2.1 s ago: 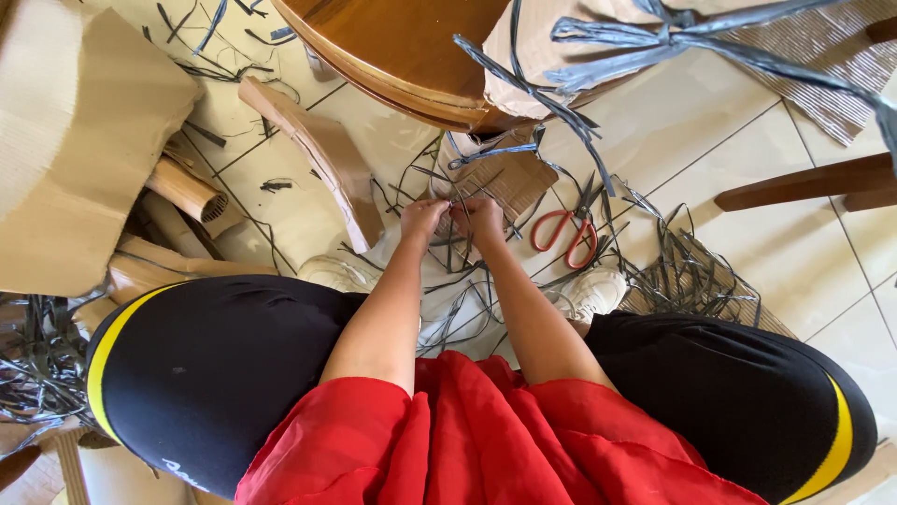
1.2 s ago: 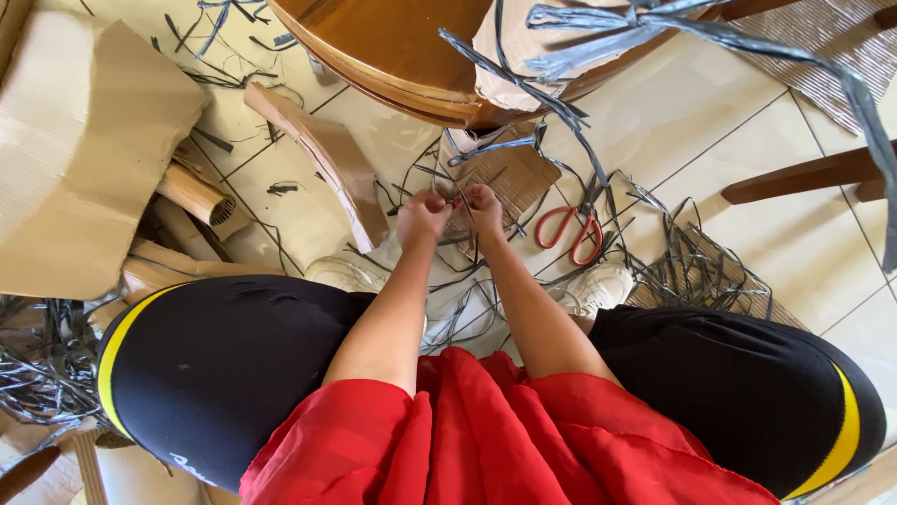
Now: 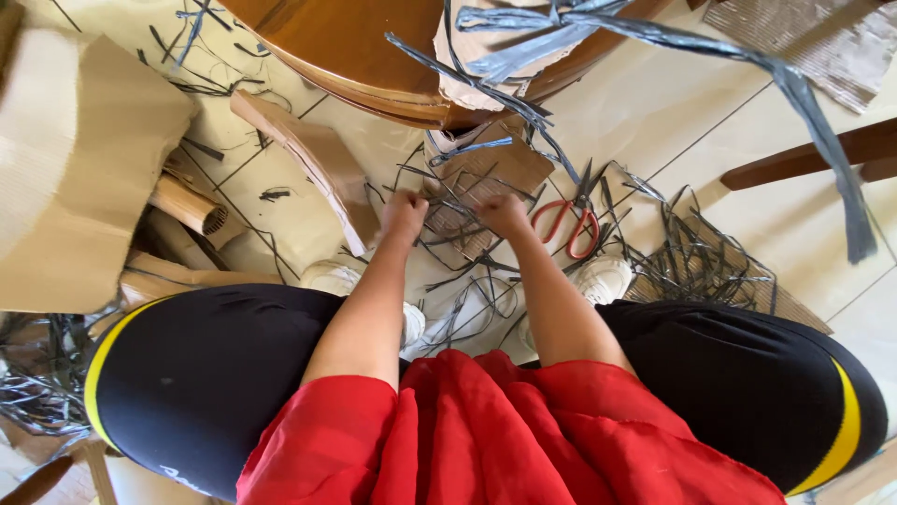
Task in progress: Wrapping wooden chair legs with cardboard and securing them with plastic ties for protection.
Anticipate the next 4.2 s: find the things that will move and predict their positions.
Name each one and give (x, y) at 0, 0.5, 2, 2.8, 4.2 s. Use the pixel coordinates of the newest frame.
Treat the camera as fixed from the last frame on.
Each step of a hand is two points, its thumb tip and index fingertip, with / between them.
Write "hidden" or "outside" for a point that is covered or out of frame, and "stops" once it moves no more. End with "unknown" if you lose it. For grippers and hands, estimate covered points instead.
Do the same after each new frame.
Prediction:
round wooden chair with cardboard-wrapped posts: (381, 45) (381, 45) (381, 45) outside outside
left hand: (423, 200)/(420, 205) (438, 218)/(436, 208) (430, 169)/(419, 157) (274, 46)/(319, 23) (338, 126)/(362, 95)
right hand: (481, 212)/(482, 212) (524, 171)/(503, 153) (523, 81)/(531, 86) (506, 80)/(517, 89) outside/(513, 52)

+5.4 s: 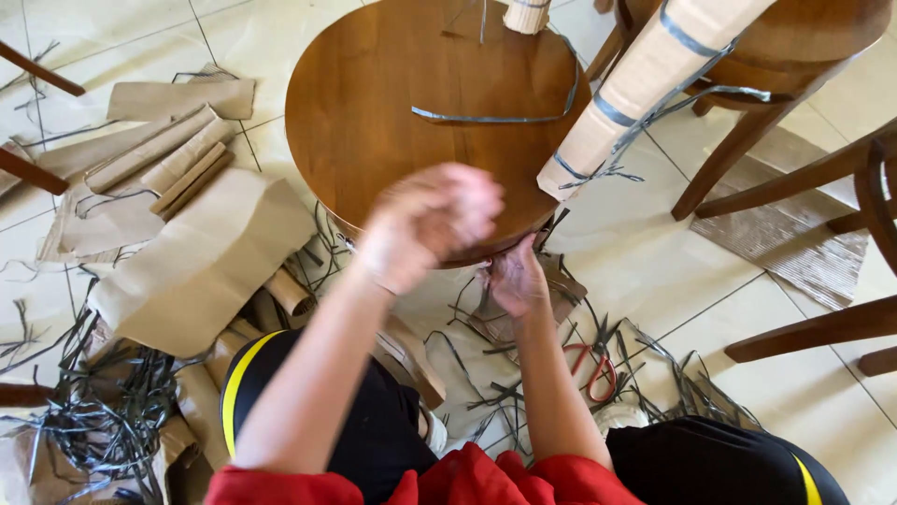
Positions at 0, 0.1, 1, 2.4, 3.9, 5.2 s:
round wooden chair with cardboard-wrapped posts: (437, 126) (431, 123) (430, 125) (452, 159) (481, 163) (449, 149)
left hand: (456, 185)/(476, 169) (359, 152)/(351, 144) (327, 217)/(357, 207) (416, 290)/(435, 283) (457, 322)/(453, 297) (472, 311)/(469, 292)
right hand: (541, 237)/(496, 227) (534, 231)/(491, 228) (601, 160)/(551, 201) (562, 249)/(552, 262) (563, 298)/(523, 315) (583, 253)/(543, 270)

